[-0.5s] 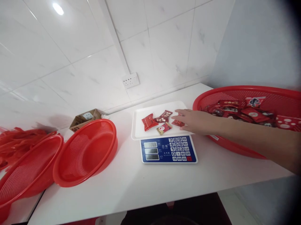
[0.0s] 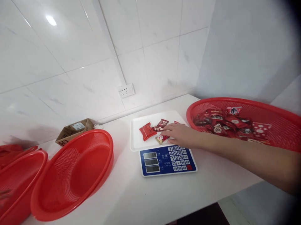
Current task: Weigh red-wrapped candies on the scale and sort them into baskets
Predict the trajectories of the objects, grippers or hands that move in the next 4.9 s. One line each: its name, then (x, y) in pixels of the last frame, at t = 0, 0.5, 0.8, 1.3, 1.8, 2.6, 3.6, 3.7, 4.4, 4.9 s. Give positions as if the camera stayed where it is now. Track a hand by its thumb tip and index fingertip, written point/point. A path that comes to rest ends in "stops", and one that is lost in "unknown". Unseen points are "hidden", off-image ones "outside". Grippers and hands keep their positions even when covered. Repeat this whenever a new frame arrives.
red candy packet with black lettering: (177, 123) (177, 123) (177, 123) (177, 123) (161, 126) stops
right hand: (169, 141)/(162, 136) (168, 127)/(159, 123) (166, 117)/(163, 119) (202, 111)/(198, 106) (160, 135)/(157, 125) (199, 165)/(193, 161) (199, 161)/(194, 157) (200, 161)/(194, 157) (203, 163)/(197, 159) (203, 164)/(197, 159)

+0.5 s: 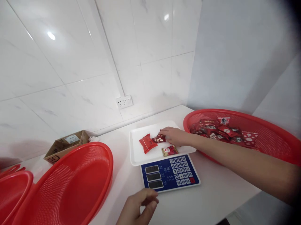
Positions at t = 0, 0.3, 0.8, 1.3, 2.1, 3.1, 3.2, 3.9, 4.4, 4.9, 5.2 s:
red candy packet with black lettering: (177, 139) (177, 139) (177, 139) (162, 137) stops
left hand: (157, 195)/(159, 193) (162, 186)/(163, 184) (152, 182)/(152, 180) (143, 185)/(143, 183) (176, 155)/(162, 134) (147, 151)/(142, 136) (151, 152)/(146, 135) (162, 151)/(157, 131) (159, 151)/(157, 133) (158, 153)/(157, 134) (157, 152)/(156, 134)
right hand: (168, 139)/(159, 135) (166, 129)/(162, 130) (198, 123)/(194, 118) (161, 148)/(158, 137) (203, 179)/(197, 174) (203, 174)/(197, 169) (204, 174)/(197, 170) (208, 176)/(200, 171) (207, 177)/(201, 172) stops

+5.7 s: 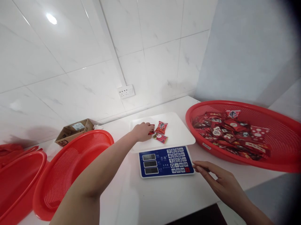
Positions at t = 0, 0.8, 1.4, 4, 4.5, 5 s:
plain red candy pouch: (150, 133) (95, 147) (88, 167) stops
dark red candy with white lettering: (152, 128) (98, 140) hidden hidden hidden hidden
left hand: (151, 135)/(154, 130) (98, 146)/(100, 141) (128, 168)/(128, 154) unknown
right hand: (197, 168)/(192, 163) (191, 159)/(186, 155) (155, 140)/(152, 128) (224, 145)/(206, 126) (223, 126)/(217, 122) (226, 109)/(223, 110)

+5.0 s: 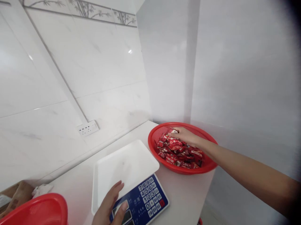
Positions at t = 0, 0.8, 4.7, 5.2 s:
red and gold candy with white face: hidden (95, 192) (116, 173) (116, 173)
orange-red candy: hidden hidden (179, 139) (149, 178)
left hand: (122, 199)/(122, 184) (88, 191)/(86, 188) unknown
right hand: (168, 134)/(168, 135) (130, 156)/(128, 153) (172, 132)/(173, 134) (138, 164)/(138, 165)

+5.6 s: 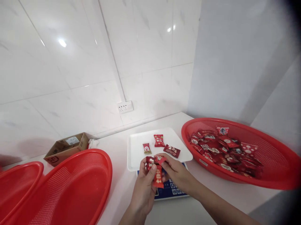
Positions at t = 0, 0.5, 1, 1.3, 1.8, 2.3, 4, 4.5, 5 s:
maroon candy bar: (160, 160) (162, 153) (161, 157) (159, 152) stops
orange-red candy: (158, 177) (146, 182) (145, 180) (161, 197) outside outside hidden (150, 147) (147, 149)
dark red and white candy: (150, 163) (149, 166) (140, 168) (155, 181) (175, 199) outside (168, 139) stops
left hand: (155, 163)/(151, 157) (146, 161)/(147, 165) (142, 165)/(139, 160) (163, 183)/(151, 168) outside/(166, 185) outside (164, 160)/(159, 152) (158, 148)/(152, 144) (148, 146)/(144, 144)
right hand: (160, 161)/(152, 156) (163, 154)/(159, 148) (166, 155)/(161, 146) (164, 180)/(156, 169) (178, 192)/(171, 185) outside/(166, 218) unknown

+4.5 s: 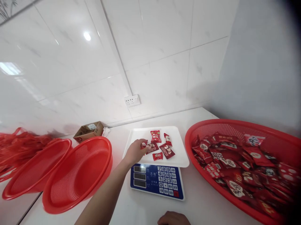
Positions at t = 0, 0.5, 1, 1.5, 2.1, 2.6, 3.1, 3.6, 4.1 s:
orange-red candy: (143, 144) (138, 146) (155, 207) (146, 219) (144, 212) (154, 212) stops
left hand: (149, 146)/(147, 141) (138, 143)/(137, 140) (154, 205)/(154, 198) (144, 213)/(140, 224) (143, 208)/(139, 220) (135, 172)/(138, 171) (149, 144)/(145, 138) (154, 148)/(149, 142) (149, 150)/(151, 145)

